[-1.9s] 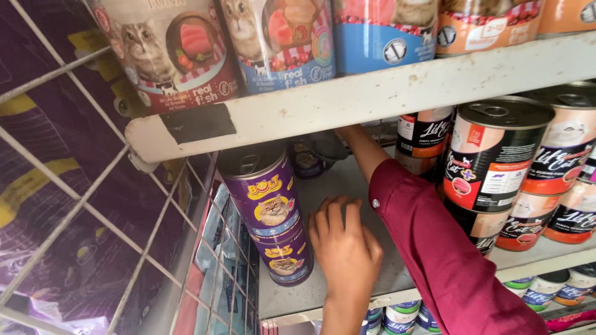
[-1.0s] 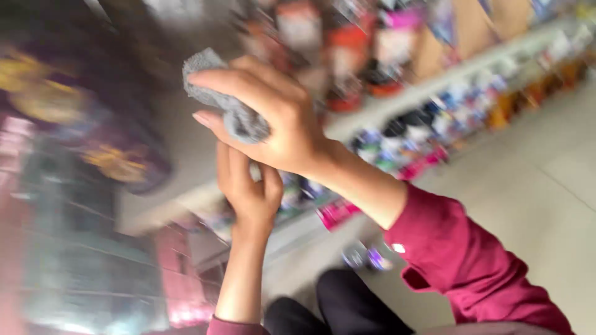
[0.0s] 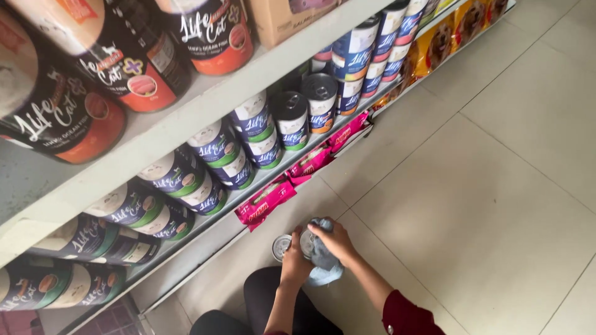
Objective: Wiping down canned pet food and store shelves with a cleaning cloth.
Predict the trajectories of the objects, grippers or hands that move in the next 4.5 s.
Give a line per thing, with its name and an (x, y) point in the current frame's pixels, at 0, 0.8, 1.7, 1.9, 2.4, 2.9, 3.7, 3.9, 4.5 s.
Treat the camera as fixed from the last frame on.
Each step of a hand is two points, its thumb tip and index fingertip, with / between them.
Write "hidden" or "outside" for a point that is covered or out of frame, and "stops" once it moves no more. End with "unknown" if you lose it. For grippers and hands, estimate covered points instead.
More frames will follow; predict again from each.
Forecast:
gray-blue cleaning cloth: (324, 256) (291, 288) outside hidden outside outside outside outside hidden
purple Bolt cat food can: (309, 243) (264, 257) hidden outside outside hidden hidden hidden outside
left hand: (316, 257)/(298, 226) (249, 230)/(281, 221) unknown
right hand: (310, 227)/(314, 225) (258, 217)/(255, 200) unknown

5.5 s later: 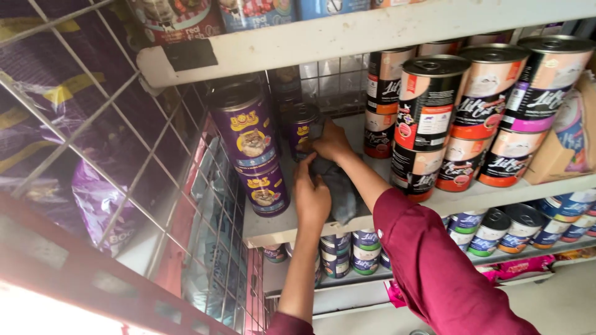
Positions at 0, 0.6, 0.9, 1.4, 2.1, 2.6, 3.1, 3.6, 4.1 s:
gray-blue cleaning cloth: (338, 189) (329, 175) (331, 188) (481, 259) (477, 323) outside outside outside outside
purple Bolt cat food can: (303, 130) (293, 124) (294, 134) (292, 148) stops
purple Bolt cat food can: hidden hidden hidden outside (458, 332) (445, 319) (461, 306) (473, 302) (380, 312)
left hand: (317, 177)/(313, 154) (318, 173)/(307, 151) (309, 159)/(300, 148) (456, 270)/(452, 248) outside/(428, 330) outside/(448, 304) (476, 326)/(465, 283) (491, 326)/(450, 270) (356, 286)/(349, 245)
right hand: (299, 148)/(320, 120) (288, 142)/(310, 110) (301, 138)/(322, 114) (460, 253)/(476, 234) (461, 301)/(465, 288) (456, 313)/(456, 308) (471, 303)/(456, 304) (490, 293)/(462, 289) (380, 317)/(411, 260)

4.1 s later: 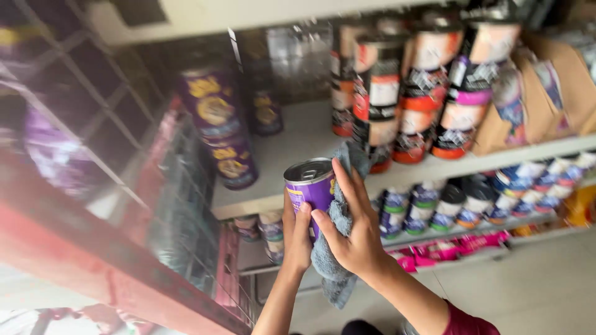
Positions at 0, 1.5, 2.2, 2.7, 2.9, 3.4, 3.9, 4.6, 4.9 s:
gray-blue cleaning cloth: (337, 233) (338, 225) (345, 250) (319, 216) (309, 154) (269, 120) (265, 123) (277, 127) (278, 135)
purple Bolt cat food can: (311, 194) (296, 216) (295, 201) (319, 127) (297, 76) (259, 64) (249, 71) stops
left hand: (305, 199)/(303, 174) (294, 212)/(293, 184) (273, 186)/(280, 171) (298, 153)/(268, 113) (281, 172)/(269, 152) (279, 172)/(270, 167) (276, 174)/(269, 168) stops
right hand: (317, 210)/(340, 163) (315, 163)/(299, 146) (331, 201)/(316, 180) (297, 164)/(318, 126) (277, 101)/(300, 70) (241, 74)/(263, 51) (236, 87)/(264, 56) (249, 103)/(264, 67) (256, 106)/(283, 82)

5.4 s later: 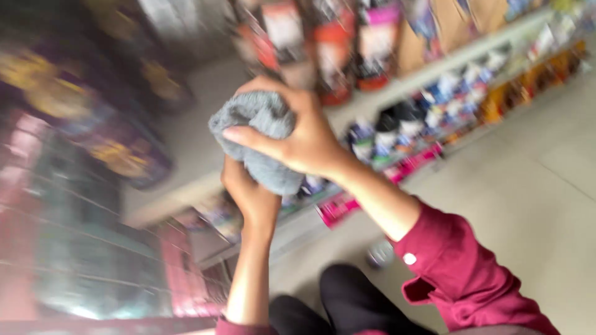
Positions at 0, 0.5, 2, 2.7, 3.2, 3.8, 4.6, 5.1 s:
gray-blue cleaning cloth: (261, 135) (399, 208) (358, 172) (136, 239) (211, 180) (209, 166) (220, 123) (212, 137)
purple Bolt cat food can: (380, 253) (380, 253) (354, 215) (203, 174) (232, 206) (181, 157) (178, 128) (163, 121)
left hand: (272, 146)/(245, 124) (386, 213)/(384, 199) (360, 218)/(351, 189) (169, 224)/(186, 192) (193, 218)/(180, 183) (200, 176)/(138, 146) (206, 170)/(134, 138) (198, 158)/(149, 138)
right hand: (234, 131)/(238, 104) (389, 195)/(391, 189) (354, 189)/(336, 142) (139, 292)/(98, 235) (185, 155)/(199, 142) (183, 151)/(190, 131) (191, 97)/(202, 86) (181, 125)/(190, 98)

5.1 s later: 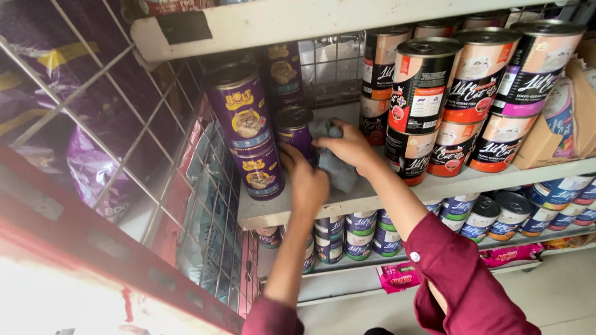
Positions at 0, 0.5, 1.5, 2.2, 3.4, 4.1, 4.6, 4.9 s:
left hand: (317, 172)/(287, 144) (305, 153)/(281, 131) (313, 170)/(284, 139) (483, 97)/(422, 61) (447, 105)/(394, 68) (453, 105)/(402, 72) (459, 113)/(406, 81) (458, 110)/(408, 77)
right hand: (316, 142)/(326, 122) (327, 147)/(323, 136) (317, 151)/(328, 126) (332, 174)/(341, 147) (325, 177)/(333, 151) stops

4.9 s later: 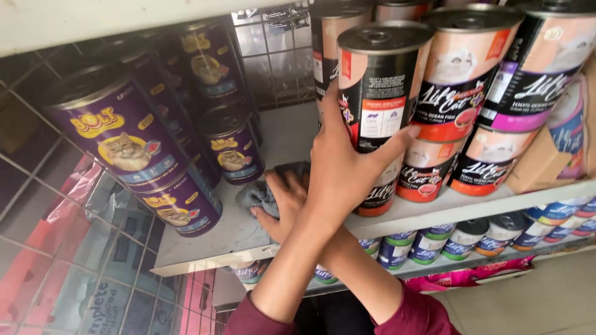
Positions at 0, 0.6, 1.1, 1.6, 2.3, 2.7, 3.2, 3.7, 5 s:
gray-blue cleaning cloth: (265, 191) (266, 188) (268, 183) (298, 194) (287, 210) (324, 230) (297, 232) (269, 153) (252, 144)
peach, black and red Life Cat can: (380, 86) (292, 144) (246, 179) (267, 230) (273, 258) (257, 243) (259, 168) (225, 84) (208, 81)
left hand: (411, 132)/(345, 79) (308, 192)/(271, 124) (215, 197)/(236, 178) (203, 205)/(280, 191) (264, 266)/(266, 209) (275, 300)/(234, 208) (285, 197)/(196, 142) (247, 118)/(166, 65) (224, 142)/(187, 118)
right hand: (258, 211)/(269, 174) (273, 197)/(271, 160) (259, 226)/(280, 182) (259, 199)/(230, 164) (240, 235)/(240, 207) (309, 177)/(282, 186) (292, 221)/(300, 169) (244, 132)/(267, 84) (220, 131)/(243, 83)

